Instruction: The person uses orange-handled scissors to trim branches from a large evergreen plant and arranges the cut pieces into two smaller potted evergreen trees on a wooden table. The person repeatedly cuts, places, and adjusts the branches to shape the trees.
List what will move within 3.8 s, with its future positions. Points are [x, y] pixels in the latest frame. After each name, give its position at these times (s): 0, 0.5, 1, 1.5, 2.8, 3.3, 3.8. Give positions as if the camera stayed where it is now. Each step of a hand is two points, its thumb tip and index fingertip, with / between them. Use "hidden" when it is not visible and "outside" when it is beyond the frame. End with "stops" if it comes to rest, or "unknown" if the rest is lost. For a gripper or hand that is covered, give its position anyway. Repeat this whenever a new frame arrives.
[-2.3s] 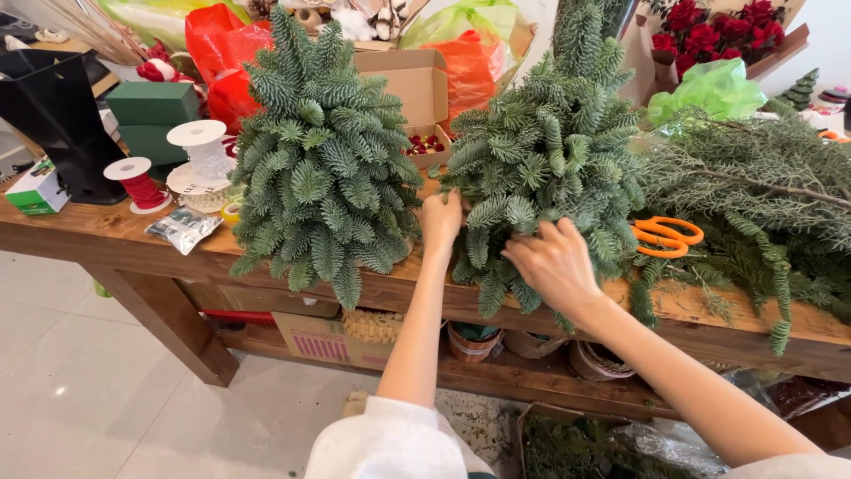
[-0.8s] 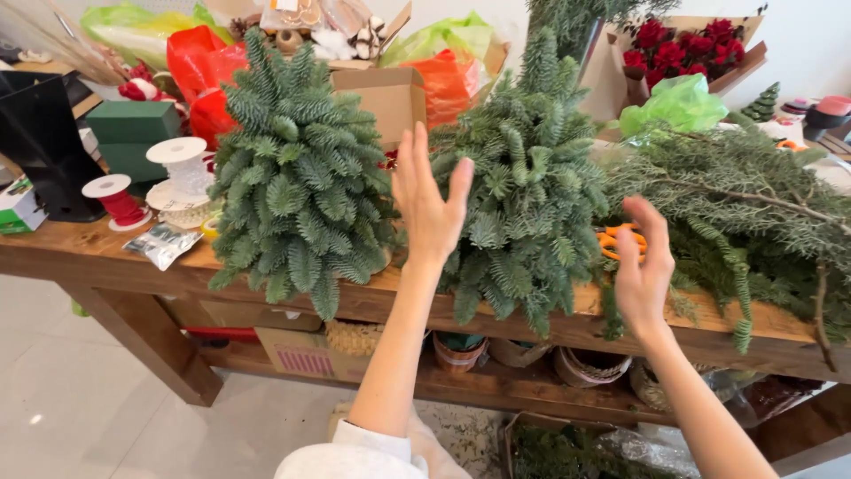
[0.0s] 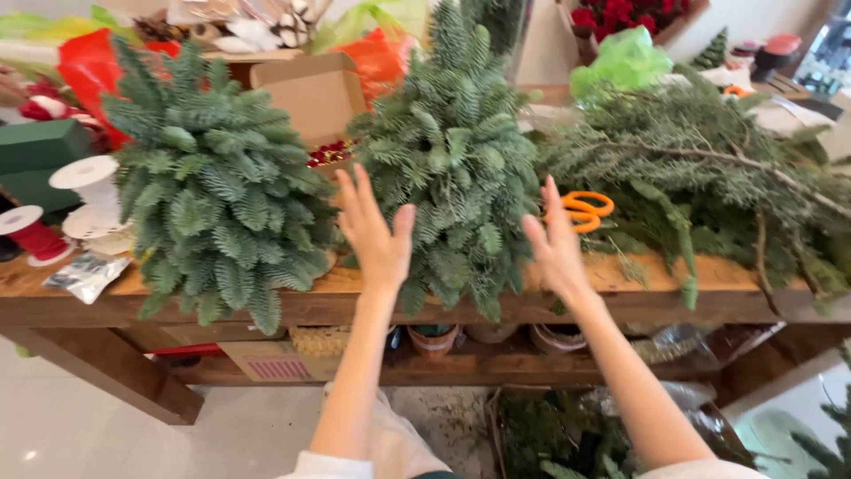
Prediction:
small evergreen sprig: hidden [641, 260] [402, 324] [384, 252] hidden hidden hidden
left hand: [414, 202]/[359, 164] [331, 285]/[325, 268] [391, 314]/[396, 308] [383, 256]/[386, 253] [417, 236]/[416, 243] [410, 244]/[409, 239] [415, 235]/[406, 236]
right hand: [523, 220]/[545, 181] [631, 258]/[637, 262] [409, 333]/[404, 325] [411, 215]/[396, 203] [511, 259]/[513, 232] [544, 278]/[546, 258] [562, 288]/[561, 272]

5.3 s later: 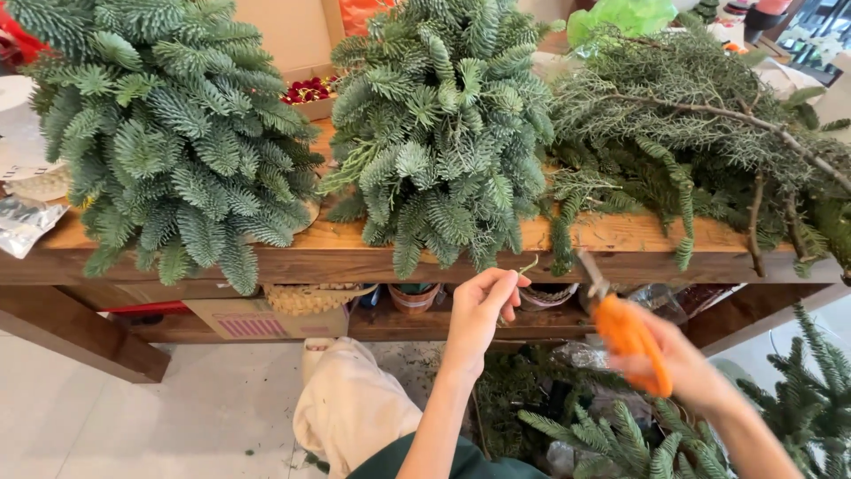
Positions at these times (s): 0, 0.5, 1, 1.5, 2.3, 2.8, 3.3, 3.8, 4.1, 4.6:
orange-handled scissors: [622, 330] [656, 356] [745, 359] [794, 255] [709, 140] [722, 162] [660, 250] [584, 298] [582, 289] [604, 187]
thin evergreen twig: [527, 266] [572, 236] hidden hidden hidden hidden hidden hidden hidden hidden
feathery cypress sprig: hidden hidden hidden hidden [624, 113] [630, 157] [584, 291] [527, 329] [524, 309] [391, 235]
left hand: [514, 275]/[530, 289] [584, 239]/[584, 229] [637, 144]/[640, 125] [603, 86]/[620, 79] [630, 128]/[621, 115] [660, 138]/[639, 121] [589, 261]/[576, 246] [549, 310]/[536, 294] [519, 306]/[515, 299] [406, 222]/[406, 222]
right hand: [606, 361]/[589, 314] [632, 342]/[620, 334] [718, 345]/[706, 337] [778, 242]/[747, 237] [681, 129]/[675, 146] [693, 161]/[689, 157] [613, 260]/[627, 221] [550, 307]/[547, 267] [549, 296]/[548, 261] [594, 187]/[622, 167]

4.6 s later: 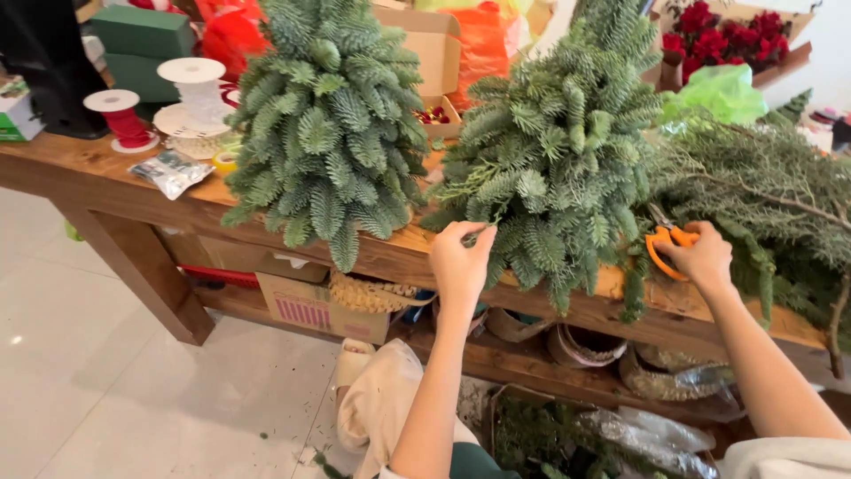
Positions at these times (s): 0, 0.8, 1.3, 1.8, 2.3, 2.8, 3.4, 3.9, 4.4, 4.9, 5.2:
left hand: [493, 226]/[490, 228] [509, 212]/[500, 217] [512, 213]/[508, 228] [513, 219]/[504, 212] [516, 216]/[511, 222] [498, 219]/[486, 218] [515, 211]/[495, 217] [515, 202]/[503, 209] [472, 224]/[465, 216] [542, 255]/[553, 245] [554, 259]/[558, 256]
right hand: [658, 240]/[688, 229] [653, 223]/[647, 220] [630, 237]/[623, 231] [633, 246]/[629, 240] [635, 258]/[631, 249] [542, 248]/[552, 246] [543, 248]/[545, 241] [544, 241]/[540, 233] [581, 274]/[574, 266] [543, 300]/[541, 273] [670, 269]/[659, 256]

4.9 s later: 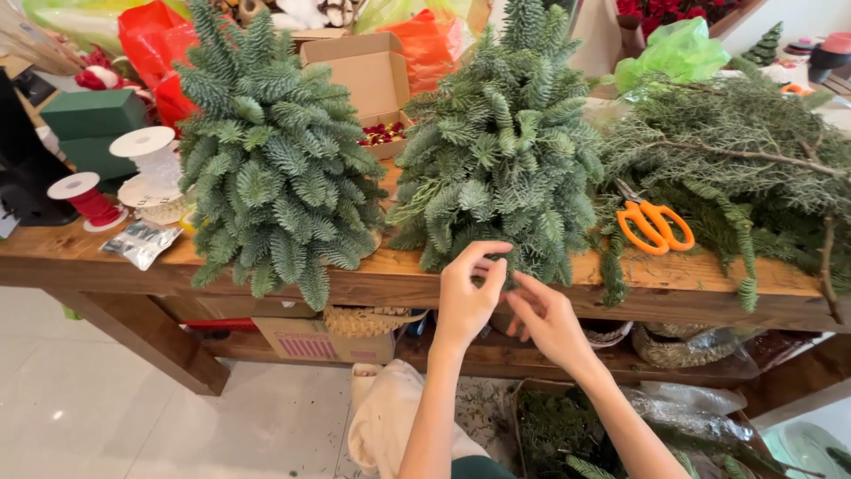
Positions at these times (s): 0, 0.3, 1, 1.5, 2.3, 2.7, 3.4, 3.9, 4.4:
orange-handled scissors: [649, 221] [649, 221] [747, 210] [774, 224] [709, 178] [708, 172] [691, 182] [767, 183] [700, 259]
feathery cypress sprig: hidden hidden hidden hidden hidden hidden [650, 148] [663, 151] [623, 301]
left hand: [498, 259]/[507, 246] [510, 261]/[513, 256] [617, 270]/[626, 268] [641, 162]/[641, 146] [620, 166]/[618, 162] [617, 176]/[615, 174] [640, 157]/[639, 143] [664, 123]/[663, 119] [635, 271]/[634, 264]
right hand: [514, 299]/[510, 272] [636, 244]/[623, 233] [744, 211]/[736, 195] [765, 202]/[731, 216] [692, 156]/[669, 184] [682, 190]/[710, 168] [672, 201]/[694, 175] [718, 191]/[735, 176] [634, 268]/[657, 240]

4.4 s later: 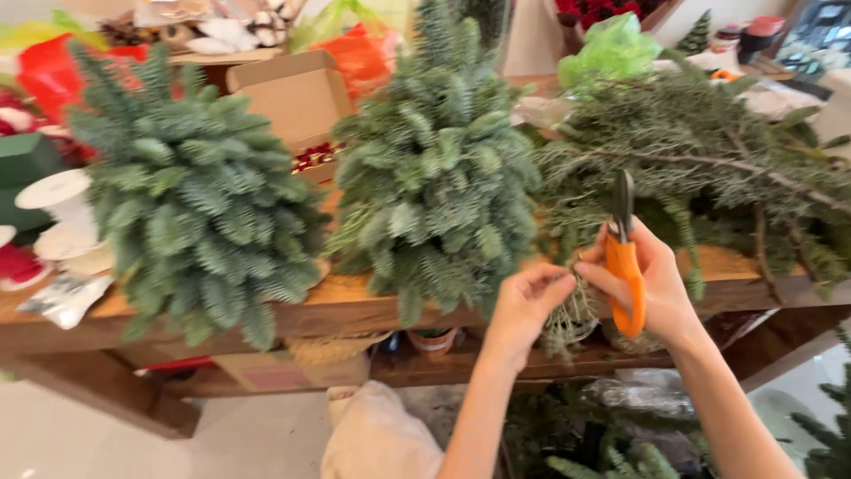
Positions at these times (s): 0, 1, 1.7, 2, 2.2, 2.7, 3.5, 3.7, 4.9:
orange-handled scissors: [624, 269] [545, 331] [604, 202] [595, 220] stops
feathery cypress sprig: [569, 309] [496, 330] [418, 292] [427, 256] [418, 256] [434, 249] hidden hidden hidden
left hand: [576, 278]/[576, 270] [490, 333]/[493, 337] [423, 291]/[423, 290] [431, 251]/[432, 252] [426, 248]/[425, 250] [439, 241]/[439, 243] [448, 238]/[448, 239] stops
right hand: [576, 274]/[596, 244] [510, 327]/[525, 306] [589, 213]/[611, 187] [568, 176]/[567, 178] [465, 247]/[453, 247] [466, 236]/[466, 217] [499, 244]/[494, 217] [503, 246]/[499, 220] [523, 242]/[524, 220]

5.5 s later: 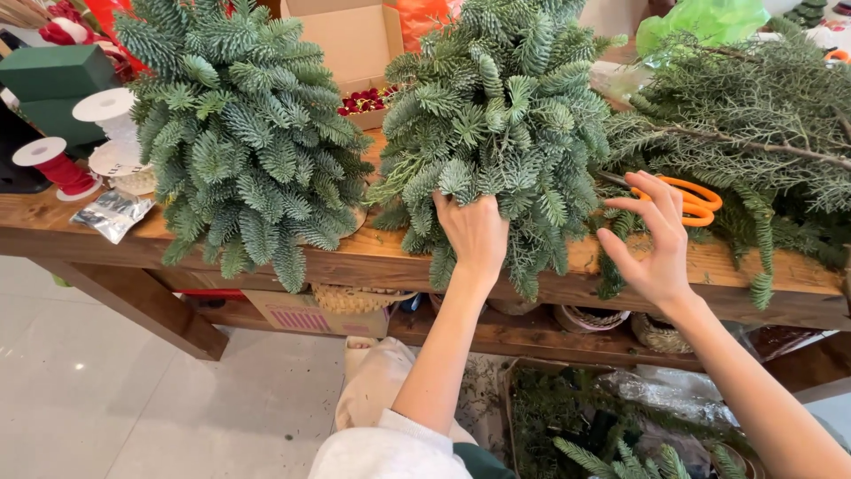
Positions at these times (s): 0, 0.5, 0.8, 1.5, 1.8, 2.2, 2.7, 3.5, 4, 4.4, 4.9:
left hand: [489, 214]/[492, 220] [498, 212]/[492, 211] [440, 245]/[437, 229] [436, 221]/[435, 212] [431, 223]/[440, 213] [451, 238]/[466, 203] [414, 153]/[356, 124] [475, 188]/[401, 154] [460, 195]/[447, 182] [452, 180]/[455, 179] [348, 178]/[356, 163]
right hand: [599, 227]/[608, 202] [608, 232]/[616, 208] [576, 253]/[571, 237] [524, 241]/[518, 226] [506, 244]/[494, 228] [480, 258]/[473, 244] [613, 230]/[610, 220] [604, 205]/[601, 205] [600, 213]/[607, 208] [592, 210]/[602, 208] [521, 248]/[535, 219]

